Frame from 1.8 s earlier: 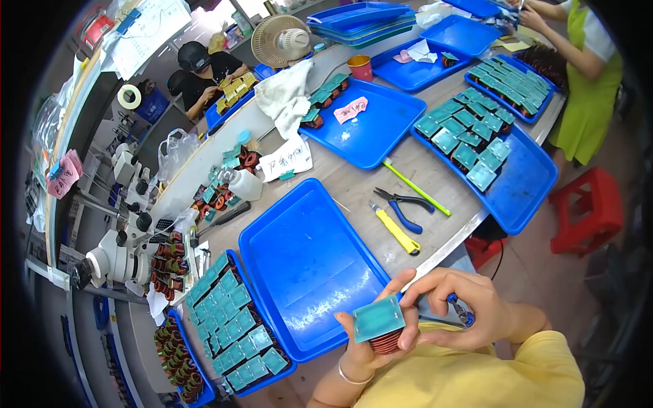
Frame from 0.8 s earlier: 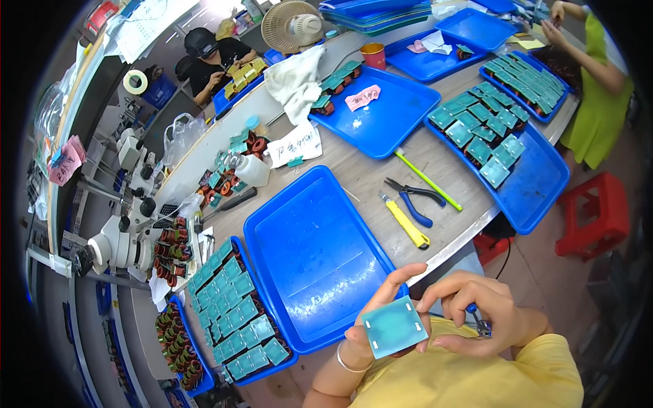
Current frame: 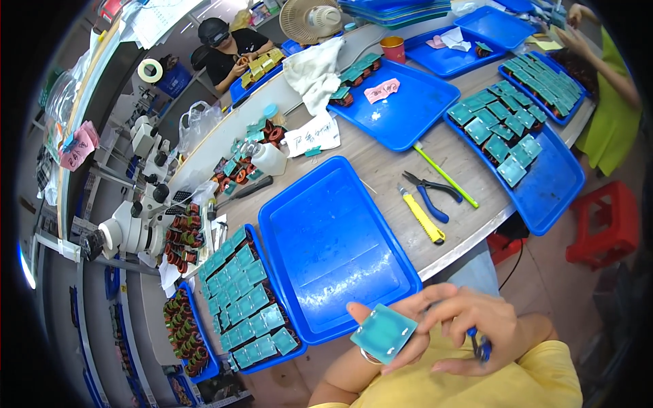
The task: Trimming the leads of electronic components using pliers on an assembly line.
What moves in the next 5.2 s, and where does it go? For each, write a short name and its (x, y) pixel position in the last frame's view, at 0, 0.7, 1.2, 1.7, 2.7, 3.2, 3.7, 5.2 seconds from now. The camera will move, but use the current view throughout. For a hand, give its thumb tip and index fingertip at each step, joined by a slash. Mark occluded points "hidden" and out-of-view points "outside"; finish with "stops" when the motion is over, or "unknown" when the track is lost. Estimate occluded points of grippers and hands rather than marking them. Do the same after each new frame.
blue-handled flush cutters: (480, 345) (567, 178) (557, 138) (444, 216) (315, 215) (310, 282) (380, 235) hidden
empty blue plastic tray: (335, 248) (333, 249) (330, 247) (333, 223) hidden hidden hidden hidden
blue tray filled with green-board coils: (248, 302) (248, 302) (248, 302) (248, 302) (258, 304) (261, 297) (316, 266) (324, 244)
copper coil with green board: (384, 334) (547, 168) (542, 137) stops
copper coil with green board: (284, 341) (284, 341) (284, 341) (284, 341) (284, 341) (284, 341) (284, 341) (410, 280)
left hand: (336, 294)/(448, 280) (398, 308)/(382, 269) (363, 323)/(369, 310) (396, 330)/(373, 300) (226, 349)/(225, 346) (230, 354)/(229, 345) (270, 335)/(269, 325) (409, 301)/(388, 275)
right hand: (433, 374)/(453, 346) (541, 178)/(562, 180) (549, 136)/(557, 138) (427, 237)/(425, 226) (312, 227)/(311, 224) (292, 281)/(293, 278) (361, 243)/(364, 238) (417, 302)/(418, 248)

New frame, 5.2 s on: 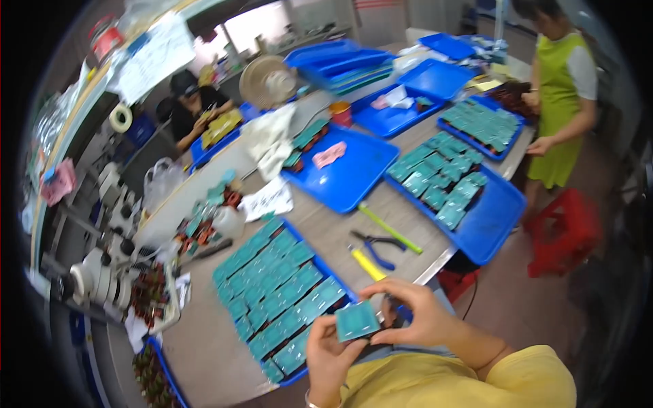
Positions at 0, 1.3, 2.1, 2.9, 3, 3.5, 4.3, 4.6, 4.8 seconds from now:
blue-handled flush cutters: hidden (404, 311) (401, 319) (408, 321) (407, 320) (417, 313) (425, 335) (427, 339) (427, 341)
copper coil with green board: (358, 320) (367, 339) (362, 340) (364, 341) (355, 342) (359, 335) (377, 335) (378, 341) (379, 342)
left hand: (365, 341)/(342, 321) (363, 347)/(374, 324) (374, 371)/(351, 332) (347, 368)/(366, 323) (361, 379)/(370, 321) (369, 349)/(368, 328) (412, 356)/(365, 316) (414, 363)/(367, 321) (418, 364)/(371, 321)
right hand: (371, 339)/(363, 294) (380, 357)/(370, 315) (368, 356)/(372, 318) (378, 361)/(371, 315) (385, 361)/(378, 316) (411, 325)/(401, 303) (422, 353)/(441, 317) (424, 358)/(443, 322) (425, 360)/(445, 323)

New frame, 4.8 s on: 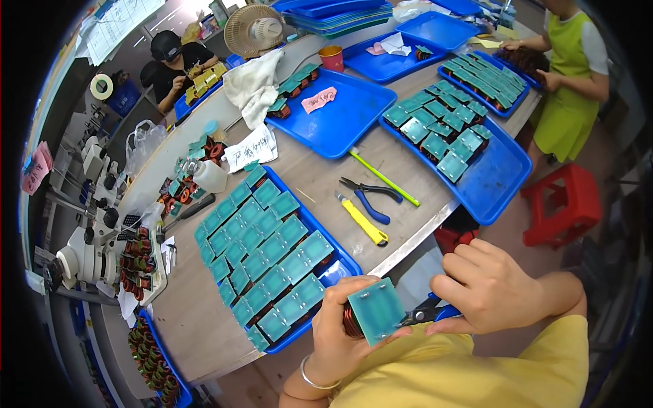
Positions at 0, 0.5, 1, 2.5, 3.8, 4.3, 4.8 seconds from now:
blue-handled flush cutters: (430, 310) (425, 303) (426, 316) (435, 297) (423, 301) (433, 303) (491, 178)
copper coil with green board: (375, 311) (377, 299) (386, 308) (404, 331) (400, 324) (393, 308) (474, 190)
left hand: (419, 337)/(366, 285) (414, 330)/(367, 276) (413, 342)/(375, 280) (425, 360)/(405, 301) (421, 348)/(398, 296) (415, 337)/(384, 285) (323, 305)/(298, 283)
right hand: (427, 332)/(451, 291) (422, 321)/(442, 286) (420, 338)/(443, 296) (429, 318)/(455, 279) (417, 322)/(443, 285) (417, 324)/(432, 289) (473, 206)/(490, 192)

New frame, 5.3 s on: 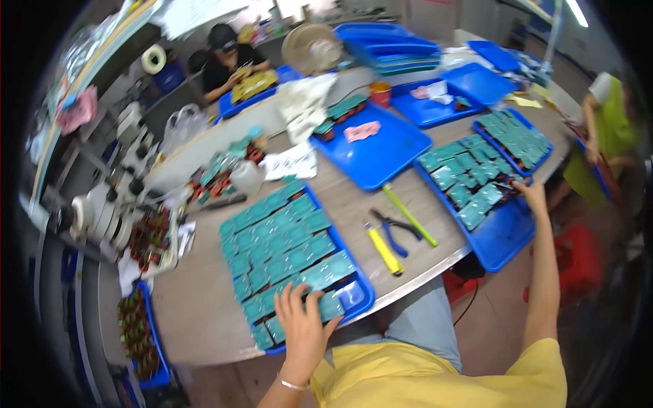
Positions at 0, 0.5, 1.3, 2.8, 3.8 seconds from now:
blue-handled flush cutters: (520, 184) (511, 185) (497, 190) (521, 187) (431, 297)
copper coil with green board: (507, 187) (497, 188) (493, 185) hidden hidden
copper coil with green board: (329, 306) (329, 306) (329, 306) (324, 313) (382, 325)
left hand: (337, 321)/(319, 297) (330, 326)/(316, 303) (327, 324)/(313, 302) (325, 328)/(309, 307) (371, 341)/(365, 307)
right hand: (512, 183)/(521, 185) (503, 188)/(513, 185) (500, 200)/(502, 183) (515, 184)/(516, 179) (404, 331)/(411, 293)

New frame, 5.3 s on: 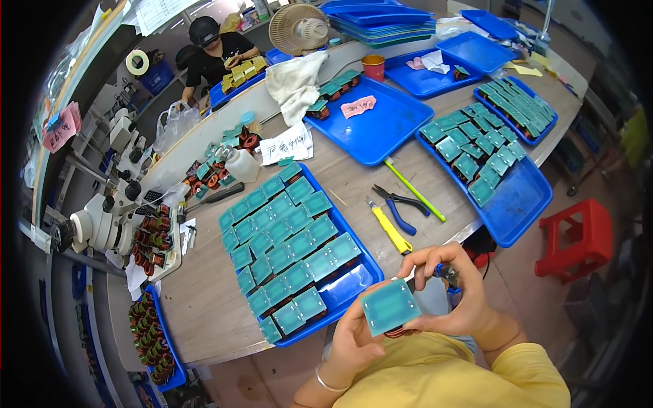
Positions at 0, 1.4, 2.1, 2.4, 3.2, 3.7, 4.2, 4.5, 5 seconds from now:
blue-handled flush cutters: (447, 275) (440, 309) (430, 314) (436, 313) (448, 323) (442, 327) stops
copper coil with green board: (391, 308) (366, 335) (389, 344) (398, 343) (396, 316) (398, 322) (400, 317) (406, 315) (409, 316)
left hand: (376, 349)/(383, 283) (343, 366)/(393, 307) (417, 376)/(396, 312) (419, 360)/(406, 307) (427, 349)/(403, 288) (432, 349)/(406, 290) (434, 347)/(409, 288) stops
right hand: (402, 328)/(428, 273) (423, 338)/(429, 295) (428, 338)/(445, 298) (433, 335)/(453, 295) (439, 345)/(457, 307) (438, 347)/(456, 311) (437, 341)/(456, 311) stops

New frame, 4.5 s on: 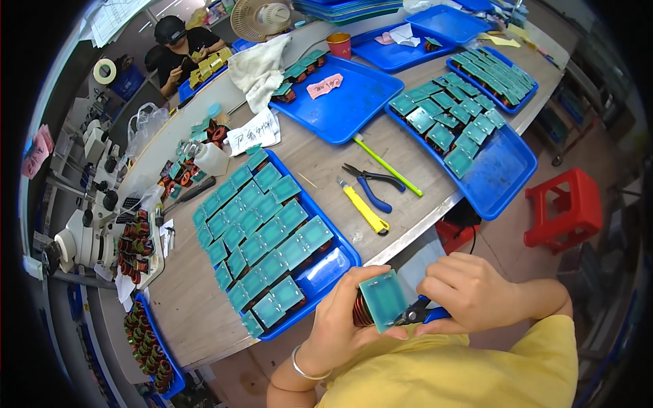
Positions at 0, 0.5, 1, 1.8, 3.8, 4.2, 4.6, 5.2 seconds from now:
blue-handled flush cutters: (421, 312) (421, 315) (419, 306) (418, 290) (493, 175) (489, 176) (506, 188) (430, 241)
copper coil with green board: (383, 301) (385, 302) (385, 293) (392, 312) (484, 175) (473, 173) stops
copper coil with green board: (315, 233) (315, 233) (315, 233) (315, 233) (315, 233) (312, 234) (309, 258) (359, 294)
left hand: (411, 335)/(383, 270) (416, 333)/(387, 272) (413, 324)/(386, 271) (417, 343)/(396, 283) (310, 259)/(287, 234) (328, 252)/(307, 224) (347, 270)/(299, 234) (342, 316)/(364, 267)
right hand: (414, 333)/(432, 294) (416, 329)/(434, 295) (412, 322)/(431, 292) (412, 311)/(430, 275) (478, 191)/(496, 170) (478, 181)/(489, 169) (495, 186)/(493, 185) (397, 288)/(400, 252)

